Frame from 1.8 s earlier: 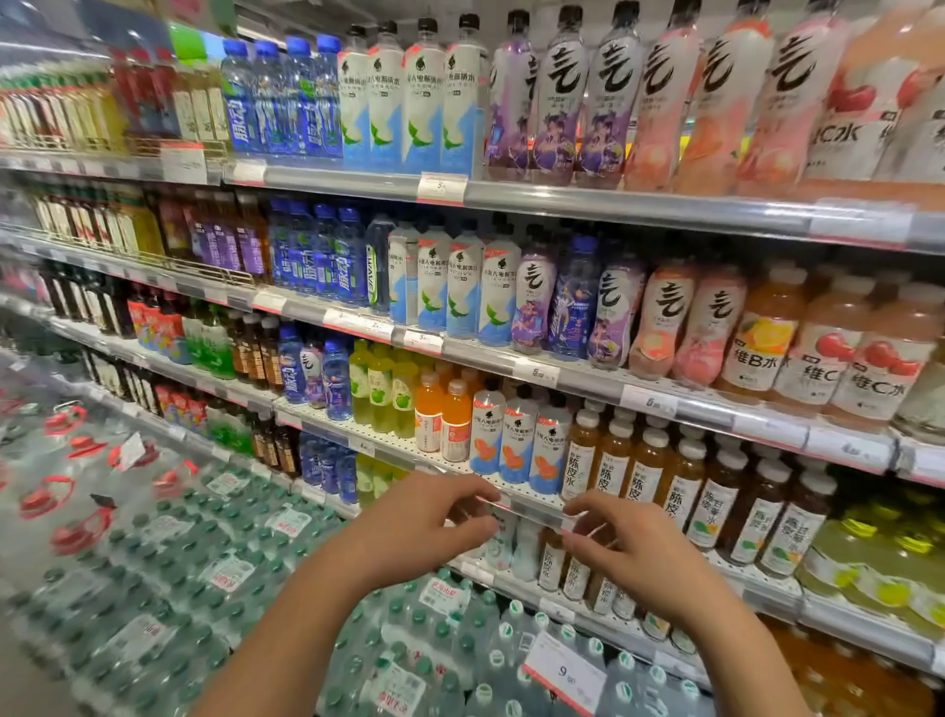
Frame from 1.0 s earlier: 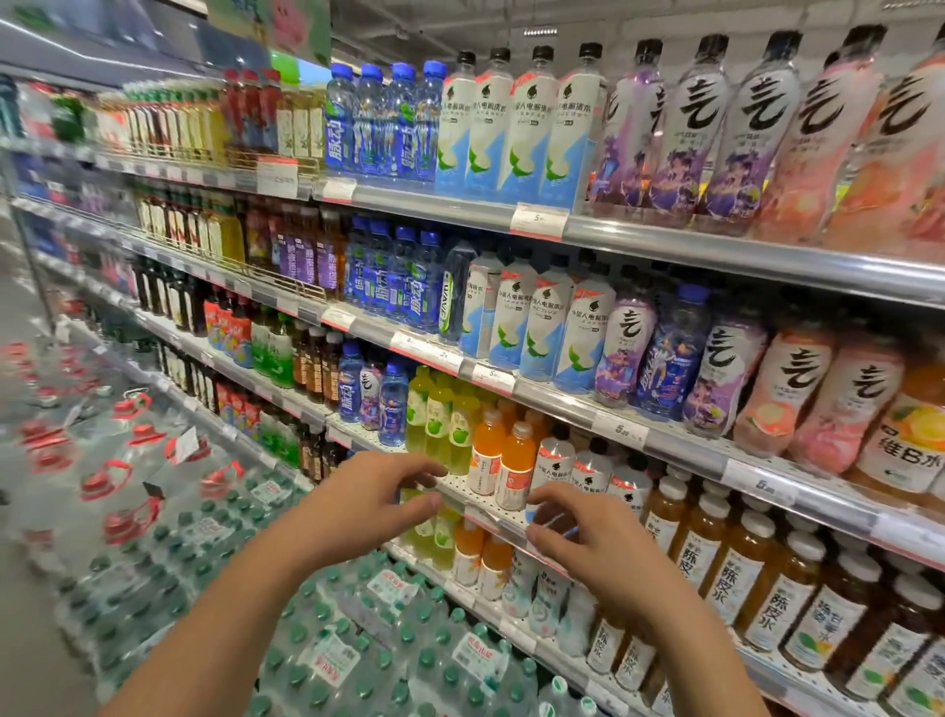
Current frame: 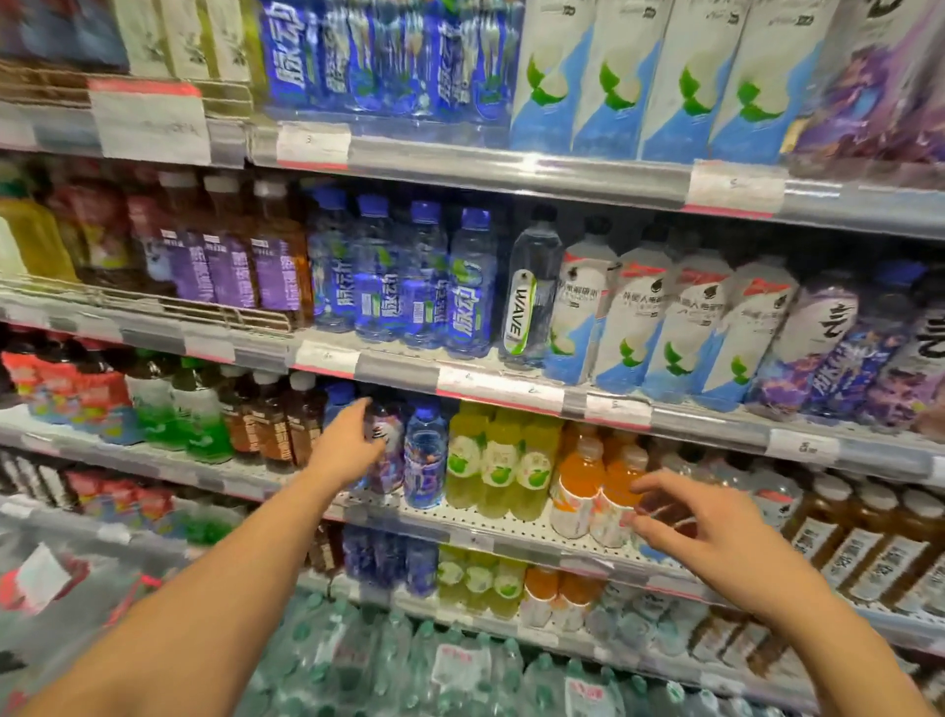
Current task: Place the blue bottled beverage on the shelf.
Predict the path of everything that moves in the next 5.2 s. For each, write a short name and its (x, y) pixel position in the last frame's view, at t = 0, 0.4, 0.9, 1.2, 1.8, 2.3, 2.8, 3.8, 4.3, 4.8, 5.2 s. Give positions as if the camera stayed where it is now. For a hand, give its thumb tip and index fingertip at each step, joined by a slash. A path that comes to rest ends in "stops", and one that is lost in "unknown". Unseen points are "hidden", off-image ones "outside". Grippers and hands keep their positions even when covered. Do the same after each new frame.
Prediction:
purple sparkling water bottle with black cap: (387, 448) (388, 448) (383, 470) (442, 481) (731, 530) (821, 580) (873, 598) outside outside outside outside
blue Mizone drink bottle: (861, 349) (861, 349) (861, 349) (861, 349) (861, 349) (853, 351) (871, 357) outside outside outside outside
left hand: (384, 443)/(365, 402) (405, 429)/(373, 404) (392, 456)/(373, 439) unknown
right hand: (633, 522)/(626, 501) (679, 547)/(669, 523) (725, 536)/(711, 508) (779, 558)/(762, 522) (919, 336)/(930, 292) (877, 311)/(912, 258) (875, 337)/outside outside outside outside outside

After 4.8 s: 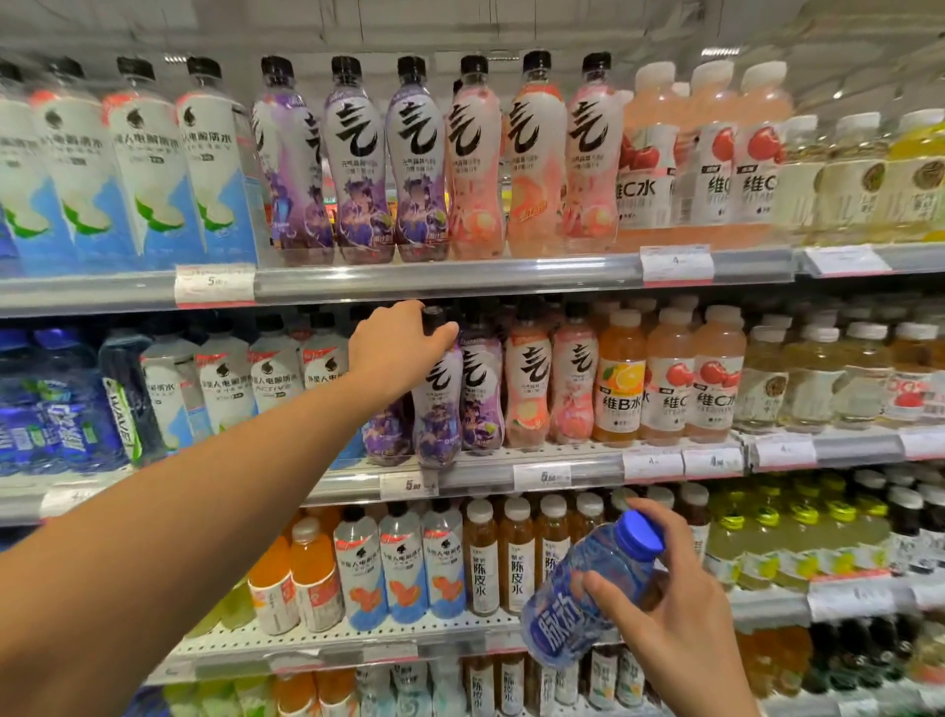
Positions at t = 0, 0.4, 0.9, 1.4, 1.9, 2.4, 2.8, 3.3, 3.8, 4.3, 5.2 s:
blue Mizone drink bottle: (589, 590) (602, 606) (586, 600) (578, 610) (561, 612) (553, 616) (563, 601) (563, 605) (563, 612) (551, 618) (221, 643)
left hand: (455, 321)/(414, 333) (448, 319)/(416, 331) (447, 323)/(418, 320) (436, 322)/(416, 312) (386, 328)/(373, 335) (412, 324)/(399, 328) (469, 331)/(472, 307) (478, 320)/(464, 321) (484, 322)/(469, 313) (418, 399)/(426, 381) outside
right hand: (581, 592)/(619, 513) (595, 601)/(634, 525) (576, 594)/(614, 517) (567, 609)/(599, 528) (551, 609)/(580, 525) (540, 615)/(573, 520) (551, 599)/(581, 508) (550, 609)/(580, 513) (550, 611)/(578, 520) (535, 618)/(562, 534) (181, 661)/(203, 571)

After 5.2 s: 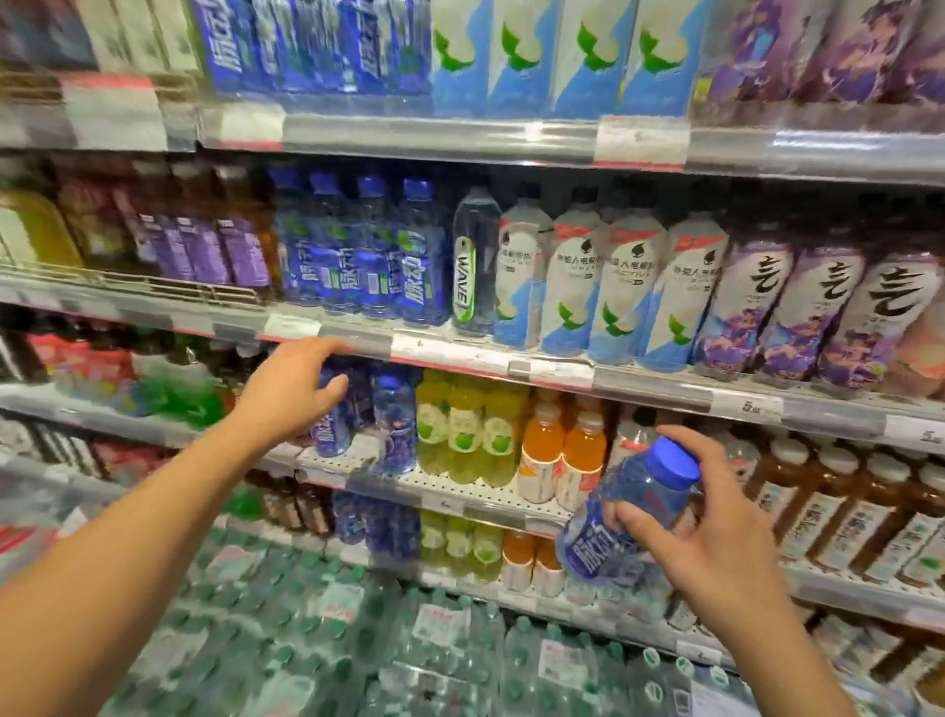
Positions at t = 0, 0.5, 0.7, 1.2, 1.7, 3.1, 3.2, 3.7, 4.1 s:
blue Mizone drink bottle: (626, 512) (448, 470) (394, 436) (331, 417) (340, 421) (350, 408) stops
left hand: (344, 382)/(345, 355) (270, 357)/(279, 325) (278, 365)/(289, 332) (273, 370)/(289, 335) (279, 370)/(290, 333) (274, 428)/(275, 405) (291, 435)/(285, 411) (346, 436)/(303, 404) (354, 438)/(307, 407)
right hand: (612, 518)/(649, 446) (433, 473)/(452, 406) (376, 437)/(404, 384) (313, 416)/(345, 381) (324, 414)/(345, 378) (386, 434)/(400, 418) (385, 431)/(414, 420) (375, 418)/(415, 401) (373, 408)/(410, 398)

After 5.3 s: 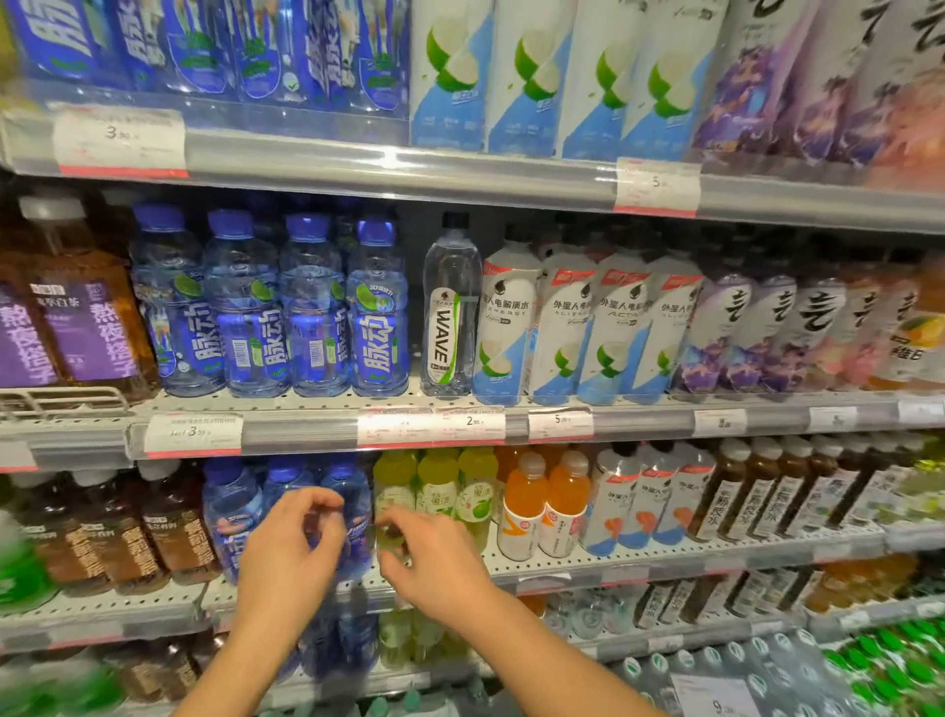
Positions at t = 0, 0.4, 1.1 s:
left hand: (335, 521)/(341, 506) (540, 493)/(524, 447) (781, 374)/(773, 318)
right hand: (379, 546)/(375, 514) (605, 465)/(602, 431) (821, 346)/(843, 342)

